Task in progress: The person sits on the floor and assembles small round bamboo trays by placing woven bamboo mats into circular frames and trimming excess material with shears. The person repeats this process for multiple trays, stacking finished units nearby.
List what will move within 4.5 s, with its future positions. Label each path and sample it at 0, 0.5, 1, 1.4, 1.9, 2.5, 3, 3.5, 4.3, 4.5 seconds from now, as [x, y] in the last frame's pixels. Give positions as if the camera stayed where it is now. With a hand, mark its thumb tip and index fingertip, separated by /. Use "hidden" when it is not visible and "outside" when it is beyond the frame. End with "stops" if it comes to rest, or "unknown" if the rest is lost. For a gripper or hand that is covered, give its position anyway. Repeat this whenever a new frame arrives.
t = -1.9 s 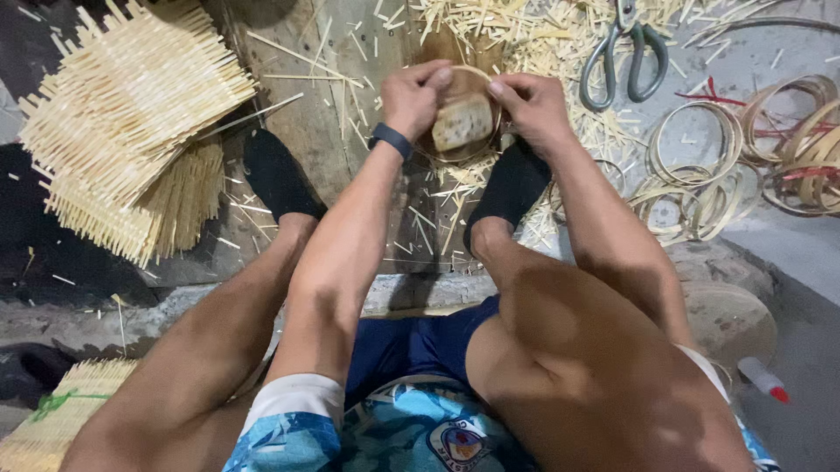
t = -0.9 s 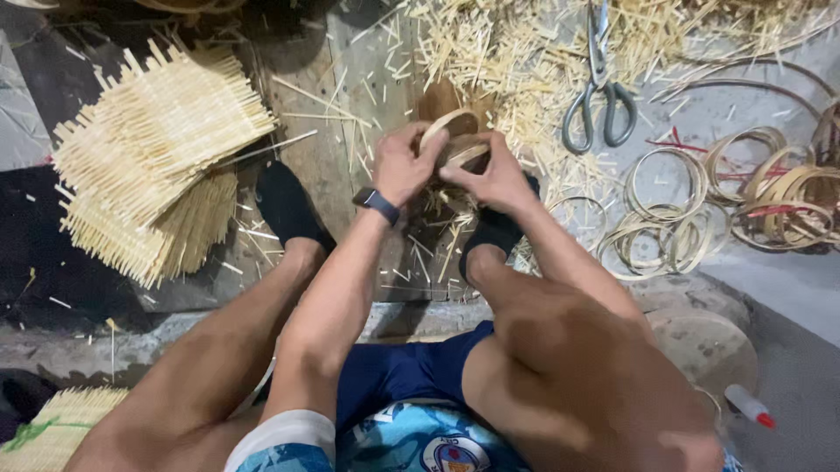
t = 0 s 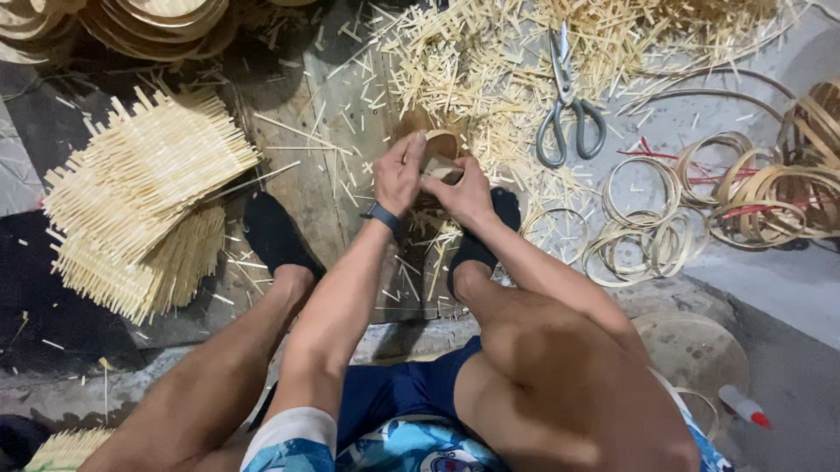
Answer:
round wooden mold with block base: [441, 160] [456, 160] [523, 156] [544, 165] [501, 158] [412, 159] [408, 153] [408, 153] hidden hidden
round woven bamboo tray: [436, 147] [447, 145] [406, 156] [441, 167] hidden hidden hidden hidden hidden hidden
square woven bamboo mat: [173, 152] [173, 152] [173, 152] [173, 152] [173, 152] [173, 152] [161, 154] [256, 133] [406, 156] [418, 150]
square woven bamboo mat: hidden hidden hidden hidden hidden hidden hidden [247, 124] [326, 113] [326, 113]
left hand: [420, 138]/[420, 133] [441, 132]/[444, 127] [373, 114]/[384, 127] [442, 119]/[437, 133] [461, 133]/[461, 152] [229, 167]/[218, 127] [201, 190]/[184, 165] [259, 148]/[261, 154] [371, 165]/[353, 152] [348, 157]/[327, 136]
right hand: [428, 181]/[455, 167] [444, 177]/[465, 169] [555, 166]/[518, 164] [575, 172]/[542, 170] [535, 159]/[504, 157] [446, 173]/[442, 176] [464, 175]/[455, 179] [471, 161]/[456, 167] [442, 155]/[460, 145] [532, 145]/[552, 134]

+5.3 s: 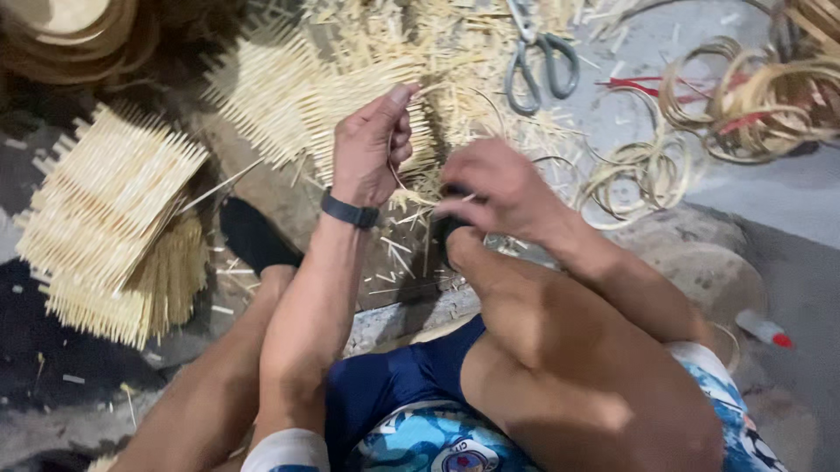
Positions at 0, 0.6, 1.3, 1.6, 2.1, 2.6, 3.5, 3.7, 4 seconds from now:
thin bamboo ring: [444, 147] [426, 190] [459, 151] [459, 149] [448, 168] [441, 149] [381, 114] stops
left hand: [399, 92]/[417, 89] [365, 78]/[389, 144] [436, 167]/[449, 145] [439, 162]/[446, 142] [374, 102]/[408, 123] [387, 97]/[382, 125] [334, 110]/[327, 105] stops
right hand: [439, 201]/[448, 174] [390, 151]/[397, 143] [482, 150]/[480, 131] [476, 147]/[481, 135] [494, 104]/[468, 124] [481, 83]/[495, 125] [414, 88]/[418, 80] [414, 87]/[418, 77] [405, 83]/[412, 78]

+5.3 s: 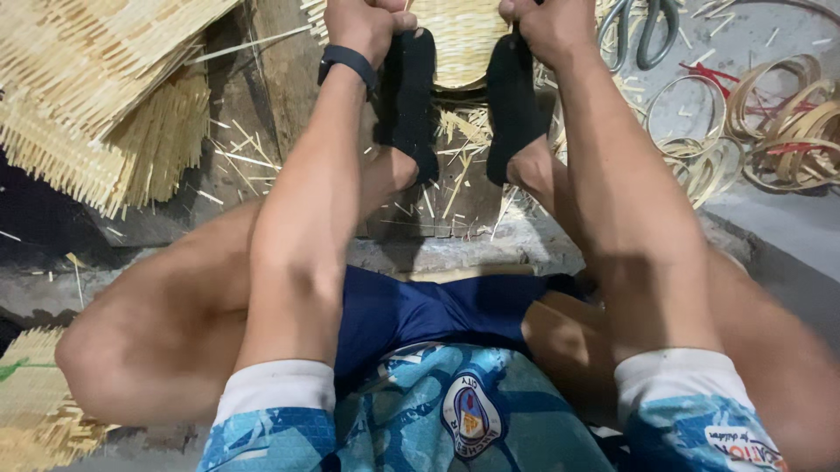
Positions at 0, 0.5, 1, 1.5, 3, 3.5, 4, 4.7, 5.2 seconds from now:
square woven bamboo mat: [459, 34] [459, 34] [459, 34] [459, 34] outside outside hidden hidden hidden
thin bamboo ring: [459, 31] [476, 25] [472, 35] [477, 35] [499, 4] [500, 5] [495, 6] [494, 4] [488, 3]
large grey metal shears: [638, 18] [638, 18] [638, 18] [638, 18] [579, 33] [582, 18] [588, 18] [588, 8] outside
right hand: [507, 1]/[517, 0] [456, 72]/[453, 95] [509, 4]/[510, 14] outside [582, 61]/[614, 37] [598, 40]/[624, 26] [605, 41]/[627, 22] [598, 33]/[629, 21] [600, 32]/[627, 12]

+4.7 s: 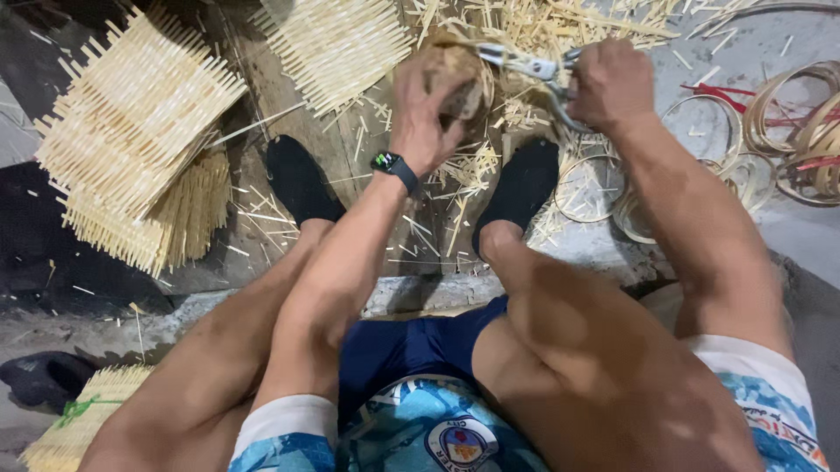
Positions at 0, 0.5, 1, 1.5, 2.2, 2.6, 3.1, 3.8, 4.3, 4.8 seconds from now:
round wooden mold with block base: [451, 87] [446, 88] [445, 92] [466, 101] [468, 116] [468, 116] [459, 114] [457, 128] [449, 151] [452, 152]
thin bamboo ring: [446, 84] [439, 85] [436, 84] [455, 88] [468, 100] [464, 111] [458, 112] [454, 110] [448, 124] [451, 121]
large grey metal shears: [545, 69] [545, 64] [528, 67] [532, 68] [620, 33] stops
left hand: [455, 120]/[467, 76] [473, 115]/[439, 60] [458, 110]/[435, 60] [455, 125]/[473, 76] [467, 67]/[466, 57] [446, 63]/[444, 64] [424, 122]/[431, 123] [425, 141]/[416, 119] [413, 146]/[415, 119] [415, 144]/[412, 114]
right hand: [561, 88]/[590, 74] [560, 88]/[584, 69] [547, 95]/[578, 68] [553, 93]/[582, 64] [508, 94]/[515, 79] [497, 88]/[497, 92] [495, 116]/[499, 122] [495, 136]/[498, 117] [493, 136]/[497, 120] [502, 133]/[510, 123]

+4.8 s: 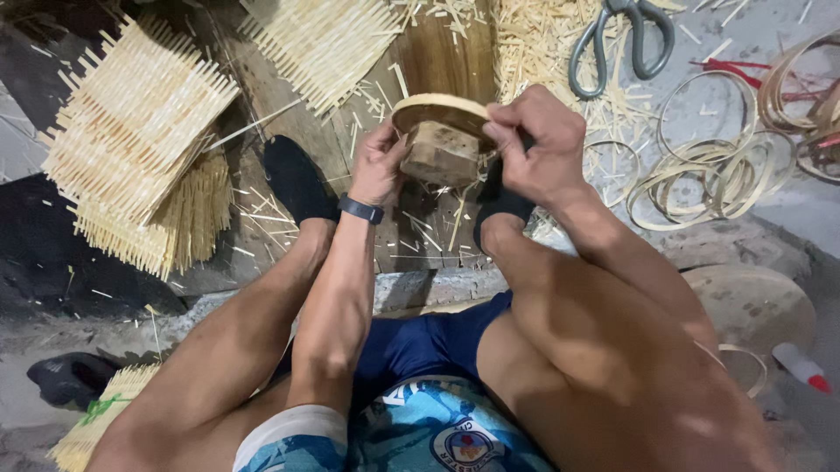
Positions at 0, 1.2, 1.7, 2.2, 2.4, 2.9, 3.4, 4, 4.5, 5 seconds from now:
round wooden mold with block base: [442, 144] [573, 90] [513, 84] [441, 82] [432, 93] hidden hidden hidden hidden hidden
square woven bamboo mat: [322, 39] [322, 39] [322, 39] [294, 12] outside [418, 85] [435, 85] [435, 99] stops
thin bamboo ring: [444, 111] [459, 53] hidden hidden hidden hidden hidden hidden hidden hidden
thin bamboo ring: hidden hidden hidden hidden hidden hidden hidden [680, 192] [531, 155] [506, 204]
left hand: [410, 137]/[406, 107] outside [482, 57]/[482, 75] [336, 94]/[303, 27] [330, 79]/[312, 48] [413, 148]/[413, 110] [399, 102]/[389, 93] [310, 73]/[276, 50] [499, 80]/[515, 85] [447, 49]/[474, 129]
right hand: [493, 122]/[502, 111] [568, 114]/[575, 87] [544, 101]/[532, 78] [463, 103]/[462, 101] [465, 100]/[471, 87] [483, 81]/[486, 60] [481, 80]/[494, 69] [665, 140]/[670, 139] [572, 190]/[592, 146] [480, 162]/[478, 143]

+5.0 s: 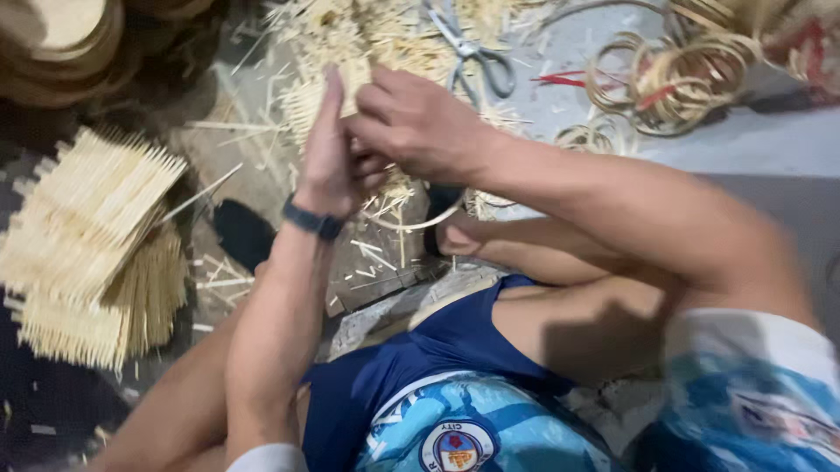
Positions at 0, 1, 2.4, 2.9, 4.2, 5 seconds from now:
thin bamboo ring: [409, 181] [353, 143] [354, 138] [359, 140] [370, 149] hidden
left hand: [328, 77]/[368, 132] [291, 97]/[289, 123] [315, 143]/[305, 139] [319, 145]/[312, 142] [359, 97]/[351, 115] [357, 169]/[361, 152]
right hand: [378, 152]/[369, 131] [378, 79]/[373, 110] [384, 116]/[388, 110] [391, 118]/[394, 114] [383, 105]/[392, 116] [500, 96]/[512, 86]

